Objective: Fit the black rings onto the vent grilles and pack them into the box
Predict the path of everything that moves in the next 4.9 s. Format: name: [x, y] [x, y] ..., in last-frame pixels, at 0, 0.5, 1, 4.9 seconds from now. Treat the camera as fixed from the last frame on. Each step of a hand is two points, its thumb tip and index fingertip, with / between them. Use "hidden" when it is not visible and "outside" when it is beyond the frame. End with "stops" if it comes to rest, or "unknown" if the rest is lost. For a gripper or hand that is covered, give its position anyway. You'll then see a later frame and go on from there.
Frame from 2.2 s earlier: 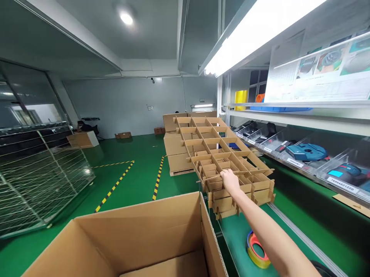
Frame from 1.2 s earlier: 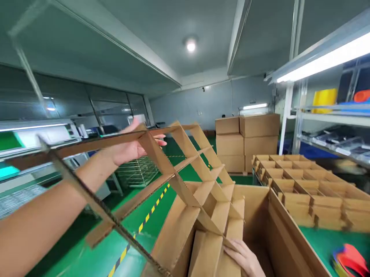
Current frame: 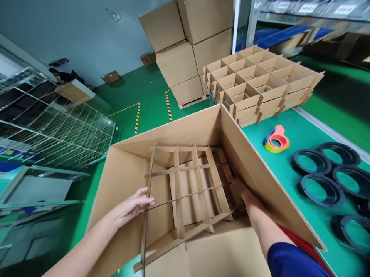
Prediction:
cardboard divider grid: [185, 196] [192, 183] [194, 184] hidden
left hand: [153, 199]/[152, 191] [165, 197]/[160, 189] [189, 210]/[188, 201] unknown
right hand: [229, 188]/[228, 187] [233, 188]/[230, 190] [211, 203]/[209, 200] unknown

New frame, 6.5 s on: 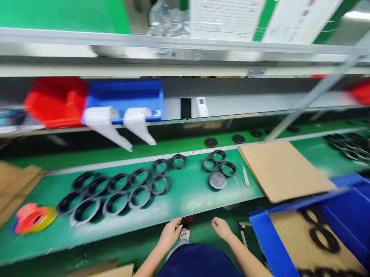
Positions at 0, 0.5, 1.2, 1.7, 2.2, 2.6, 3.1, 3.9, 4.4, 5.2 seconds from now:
round black vent grille with ring: [218, 181] [218, 181] [198, 187] [182, 189] stops
round black vent grille: [211, 142] [211, 142] [211, 142] [211, 142] [198, 140] [184, 154] [205, 168] [220, 173] [206, 170] [209, 165]
left hand: [181, 226]/[184, 220] [212, 194]/[217, 189] [203, 195]/[210, 186] [186, 195]/[192, 183] [175, 174]/[176, 172] [173, 147]/[184, 147] [193, 159]/[204, 156] [208, 163]/[219, 164] [196, 164]/[206, 163] [188, 171]/[194, 174]
right hand: [216, 226]/[213, 228] [227, 251]/[225, 252] [242, 213]/[239, 215] [215, 141]/[214, 143] [201, 138]/[202, 141] [190, 155]/[193, 160] [214, 164]/[208, 160] [233, 164]/[222, 167] [215, 177]/[209, 167] [204, 172]/[208, 158]

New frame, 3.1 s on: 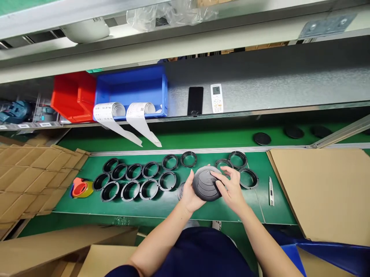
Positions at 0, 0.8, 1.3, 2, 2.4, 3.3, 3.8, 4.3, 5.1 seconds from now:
round black vent grille: [208, 183] [224, 196] [210, 183] [221, 169] [215, 175] [217, 173] stops
round black vent grille: [262, 138] [262, 138] [262, 138] [262, 138] [262, 138] [246, 136] [202, 167] [220, 196] [227, 199]
black plastic ring: [224, 167] [224, 167] [224, 167] [224, 167] [215, 178] [217, 175] stops
left hand: [194, 170]/[208, 167] [210, 181]/[225, 183] [199, 173]/[212, 175] [192, 177]/[199, 179] [182, 185]/[188, 184] unknown
right hand: [219, 182]/[212, 174] [245, 190]/[231, 187] [218, 197]/[214, 182] [214, 176]/[220, 160] [207, 176]/[214, 161] [245, 135]/[243, 136] [201, 180]/[195, 184] [229, 191]/[221, 188] [239, 216]/[229, 198]

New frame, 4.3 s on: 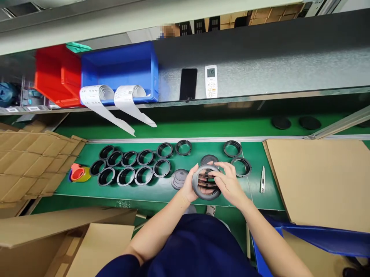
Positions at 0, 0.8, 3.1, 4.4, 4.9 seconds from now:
round black vent grille: [208, 182] [212, 184] [229, 174] stops
round black vent grille: [281, 122] [281, 122] [240, 125] [222, 186] [214, 182]
left hand: [197, 165]/[212, 167] [206, 171]/[218, 178] [214, 153]/[212, 148] [212, 168]/[232, 174] [203, 165]/[220, 172]
right hand: [216, 177]/[208, 175] [223, 201]/[216, 184] [245, 126]/[247, 129] [243, 175]/[225, 177] [234, 175]/[218, 175]

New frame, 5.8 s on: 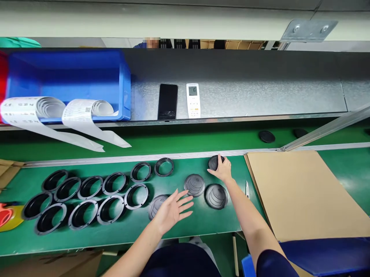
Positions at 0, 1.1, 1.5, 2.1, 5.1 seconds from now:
round black vent grille with ring: [158, 207] [143, 241] outside outside outside
round black vent grille: [194, 185] outside outside outside outside
round black vent grille: [216, 195] hidden hidden hidden outside
black plastic ring: [194, 188] outside outside outside outside
black plastic ring: [216, 199] hidden hidden hidden outside
left hand: [177, 189]/[188, 191] [151, 256]/[132, 233] outside outside outside

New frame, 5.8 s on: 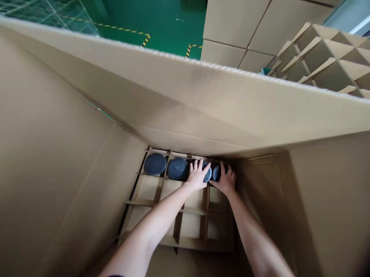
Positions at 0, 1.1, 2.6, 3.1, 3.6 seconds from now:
round black vent grille: [220, 173] [221, 178] [228, 178] hidden hidden
black plastic ring: [220, 175] [221, 179] [227, 179] hidden hidden
right hand: [212, 180]/[222, 164] [214, 180]/[222, 171] outside outside unknown

